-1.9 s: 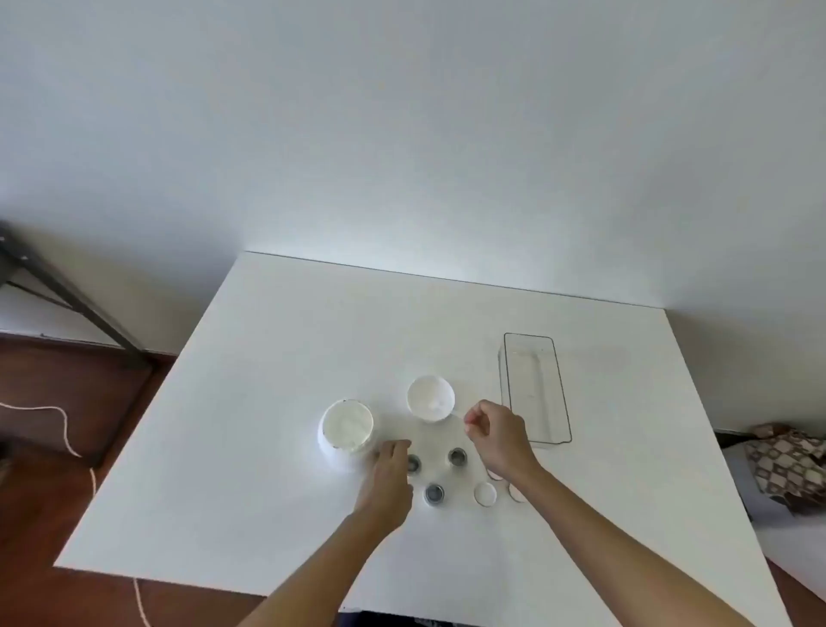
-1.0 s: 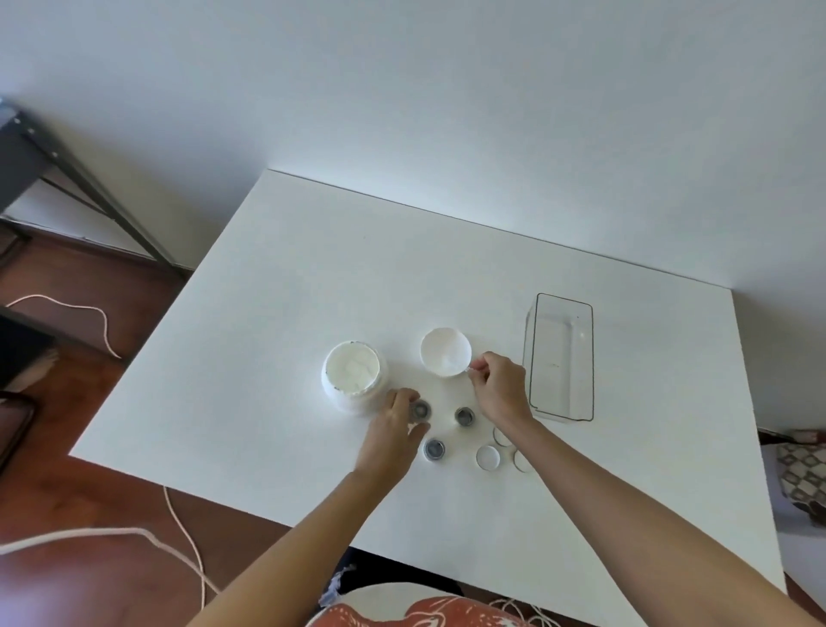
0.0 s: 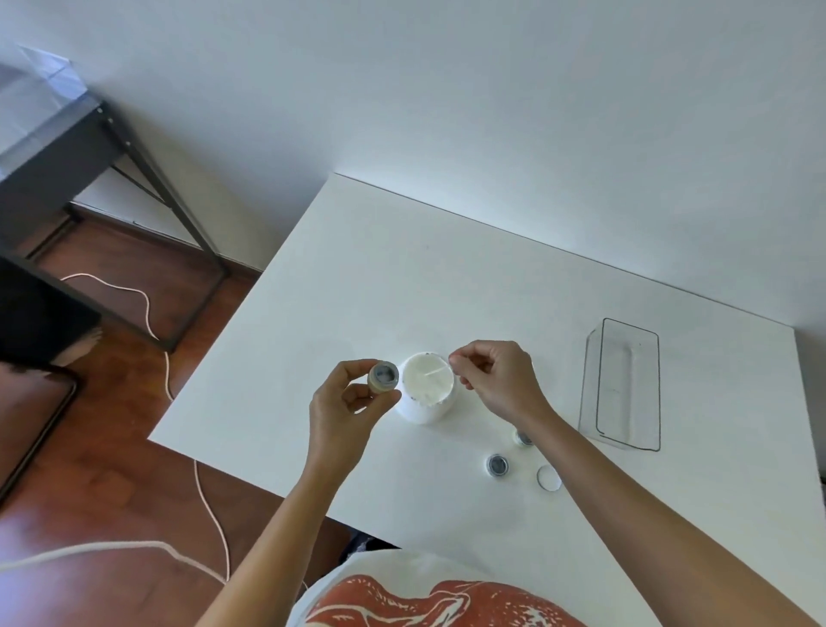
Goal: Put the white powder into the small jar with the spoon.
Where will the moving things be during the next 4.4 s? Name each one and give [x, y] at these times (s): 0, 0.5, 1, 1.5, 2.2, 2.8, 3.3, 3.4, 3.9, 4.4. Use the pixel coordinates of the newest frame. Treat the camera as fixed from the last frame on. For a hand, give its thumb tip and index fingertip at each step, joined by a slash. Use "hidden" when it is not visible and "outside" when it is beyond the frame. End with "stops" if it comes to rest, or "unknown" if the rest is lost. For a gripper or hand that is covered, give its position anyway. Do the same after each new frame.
small white plastic spoon: [439, 370] [432, 373] [437, 378] [446, 357] [426, 368] [437, 357] [446, 363] [447, 364] [454, 368] [443, 350]
small glass jar: [383, 378] [380, 369] [378, 376] [402, 374] [407, 363] [398, 361] [382, 363] [381, 364] [385, 366] [412, 364]
left hand: [395, 395]/[382, 370] [391, 388]/[380, 362] [388, 395]/[377, 369] [412, 394]/[402, 366] [417, 382]/[408, 356] [408, 378]/[398, 353] [389, 379]/[383, 352] [387, 379]/[377, 351] [388, 384]/[383, 358] [412, 382]/[412, 351]
right hand: [457, 357]/[453, 367] [437, 355]/[454, 367] [448, 356]/[461, 377] [472, 341]/[468, 365] [445, 362]/[455, 372] [467, 350]/[470, 358] [434, 369]/[446, 378] [431, 365]/[440, 376] [479, 348]/[485, 374] [473, 330]/[481, 361]

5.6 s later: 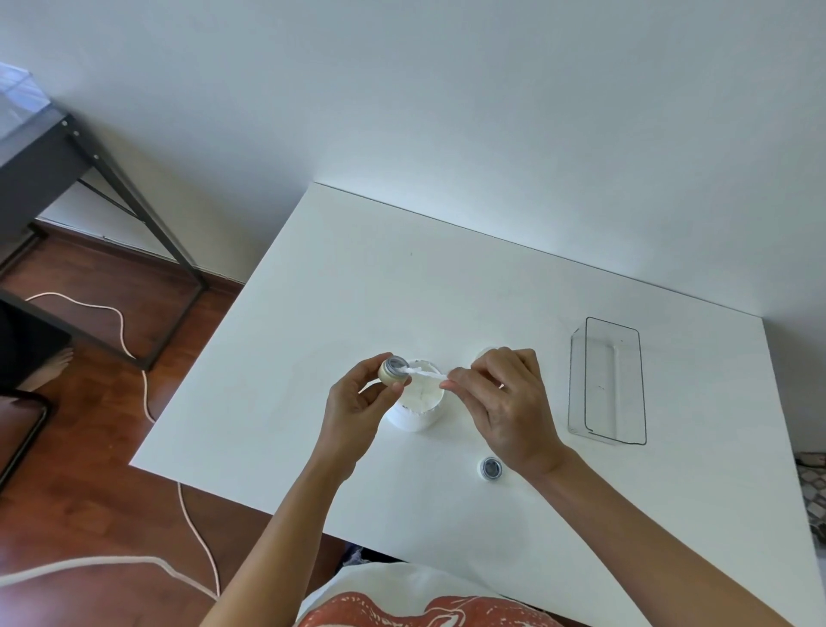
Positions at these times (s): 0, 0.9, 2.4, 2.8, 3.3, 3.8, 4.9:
small glass jar: [394, 371] [376, 379] [398, 370] [396, 370] [382, 371] [374, 375] [406, 371]
left hand: [398, 385]/[396, 361] [387, 397]/[380, 372] [405, 386]/[407, 365] [405, 385]/[405, 365] [388, 385]/[379, 359] [386, 393]/[381, 368] [414, 387]/[411, 364]
right hand: [453, 366]/[459, 374] [417, 372]/[426, 382] [435, 357]/[446, 367] [443, 362]/[453, 371] [442, 369]/[451, 378] [433, 369]/[443, 384] [453, 344]/[456, 356]

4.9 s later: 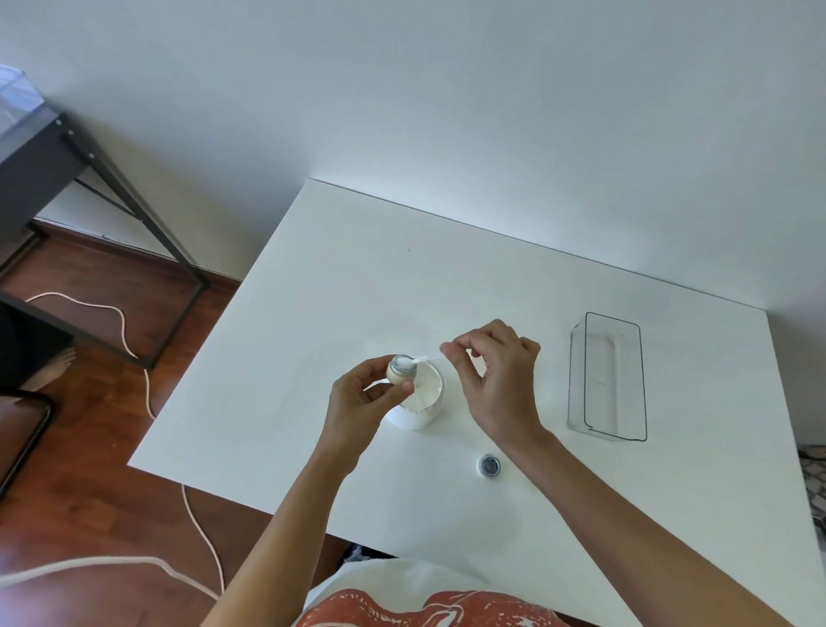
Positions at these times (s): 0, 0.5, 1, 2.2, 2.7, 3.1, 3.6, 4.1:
small white plastic spoon: [429, 358] [424, 369] [435, 377] [443, 363] [426, 363] [428, 366] [440, 361] hidden
small glass jar: [401, 370] [395, 366] [384, 371] [394, 374] [403, 370] [400, 369] [387, 371] [384, 373]
left hand: [410, 385]/[407, 362] [405, 381]/[403, 360] [389, 386]/[387, 361] [399, 390]/[396, 368] [407, 381]/[410, 367] [404, 378]/[408, 365] [394, 385]/[391, 367] [386, 386]/[384, 365]
right hand: [448, 342]/[452, 354] [446, 364]/[455, 373] [446, 365]/[459, 380] [471, 345]/[469, 369] [450, 353]/[453, 364] [451, 362]/[457, 371] [464, 350]/[468, 367] [423, 374]/[433, 384]

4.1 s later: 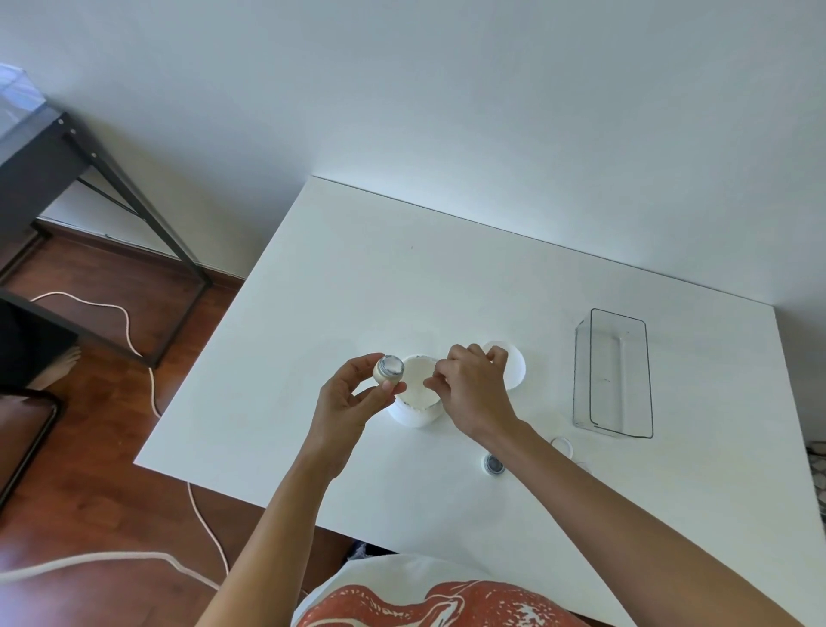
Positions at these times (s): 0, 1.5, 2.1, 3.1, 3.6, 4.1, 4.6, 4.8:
small white plastic spoon: hidden [442, 351] [423, 371] [445, 367] [454, 365] [444, 363] [443, 353] [437, 360]
small glass jar: [388, 371] [406, 373] [403, 372] [387, 370] [395, 373] [413, 375] stops
left hand: [391, 384]/[389, 363] [414, 392]/[410, 367] [415, 386]/[406, 366] [391, 382]/[386, 363] [403, 391]/[398, 367] [422, 395]/[416, 366] [418, 384]/[422, 364] [413, 379]/[422, 365]
right hand: [427, 372]/[438, 381] [476, 333]/[478, 356] [443, 369]/[451, 380] [427, 372]/[436, 383] [481, 351]/[476, 373] [477, 347]/[475, 375] [474, 340]/[474, 353] [463, 349]/[461, 358]

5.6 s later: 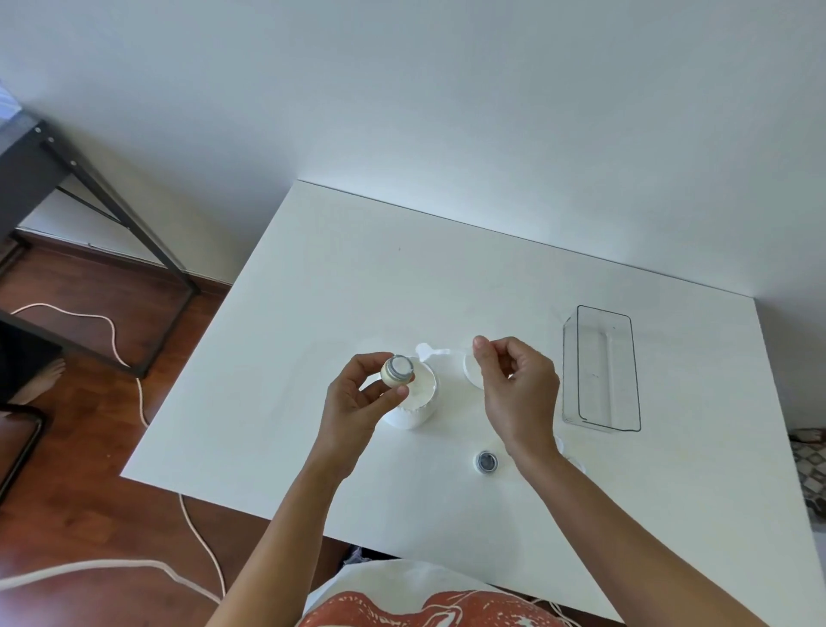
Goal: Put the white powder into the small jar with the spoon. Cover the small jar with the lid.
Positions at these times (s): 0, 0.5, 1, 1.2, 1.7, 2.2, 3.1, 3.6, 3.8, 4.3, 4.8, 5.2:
small white plastic spoon: [445, 352] [439, 357] [436, 357] [434, 359] [448, 356] [435, 395] [464, 369] [434, 353] [434, 359] [433, 365] [435, 362] [497, 354]
small glass jar: [398, 371] [403, 374] [404, 375] [403, 377] [380, 369] [376, 368] [382, 368] [395, 374] [398, 375] [397, 376] [393, 374] [435, 399]
left hand: [403, 389]/[398, 364] [409, 390]/[397, 366] [392, 375]/[412, 365] [390, 369]/[416, 371] [365, 368]/[391, 369] [362, 369]/[385, 366] [373, 378]/[382, 358] [386, 383]/[396, 362] [391, 385]/[396, 362] [401, 395]/[393, 366] [402, 396]/[385, 369] [442, 423]/[434, 391]
right hand: [480, 335]/[483, 367] [472, 341]/[476, 373] [469, 339]/[474, 372] [465, 340]/[471, 373] [481, 343]/[476, 363] [476, 392]/[456, 395] [492, 354]/[492, 375] [468, 336]/[464, 354] [468, 339]/[464, 357] [469, 348]/[465, 367] [462, 358]/[456, 375] [517, 373]/[506, 376]

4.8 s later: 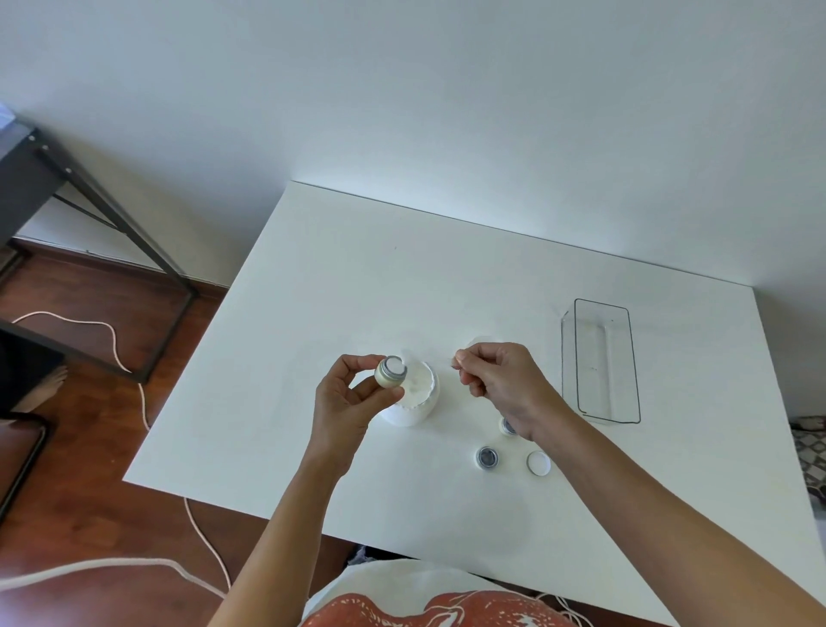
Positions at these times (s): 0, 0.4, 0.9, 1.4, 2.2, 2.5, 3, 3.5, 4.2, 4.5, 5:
small white plastic spoon: [431, 359] [493, 349] [563, 395] [574, 421] [537, 407] [494, 379] [451, 382] [412, 384] [424, 361] [417, 362] [416, 368]
small glass jar: [390, 372] [432, 396] [490, 415] [481, 419] [478, 419] [478, 419] [478, 419] [478, 419] [478, 419] hidden hidden
small glass jar: [487, 458] [487, 458] [487, 458] [487, 458] [485, 456] [476, 461] [388, 427] [364, 405] [394, 376] [398, 372] [392, 367]
left hand: [399, 394]/[382, 367] [440, 420]/[431, 388] [488, 432]/[486, 407] [481, 436]/[477, 409] [491, 475]/[481, 446] [482, 478]/[480, 449] [405, 443]/[393, 410] [381, 423]/[365, 399] [407, 395]/[395, 369] [411, 390]/[398, 367] [407, 383]/[393, 362]
right hand: [458, 354]/[453, 371] [514, 368]/[503, 372] [587, 427]/[576, 424] [585, 449]/[586, 460] [558, 430]/[550, 427] [518, 396]/[514, 396] [426, 354]/[421, 358] [421, 357]/[428, 372] [451, 346]/[454, 368] [440, 342]/[442, 353] [452, 357]/[443, 372]

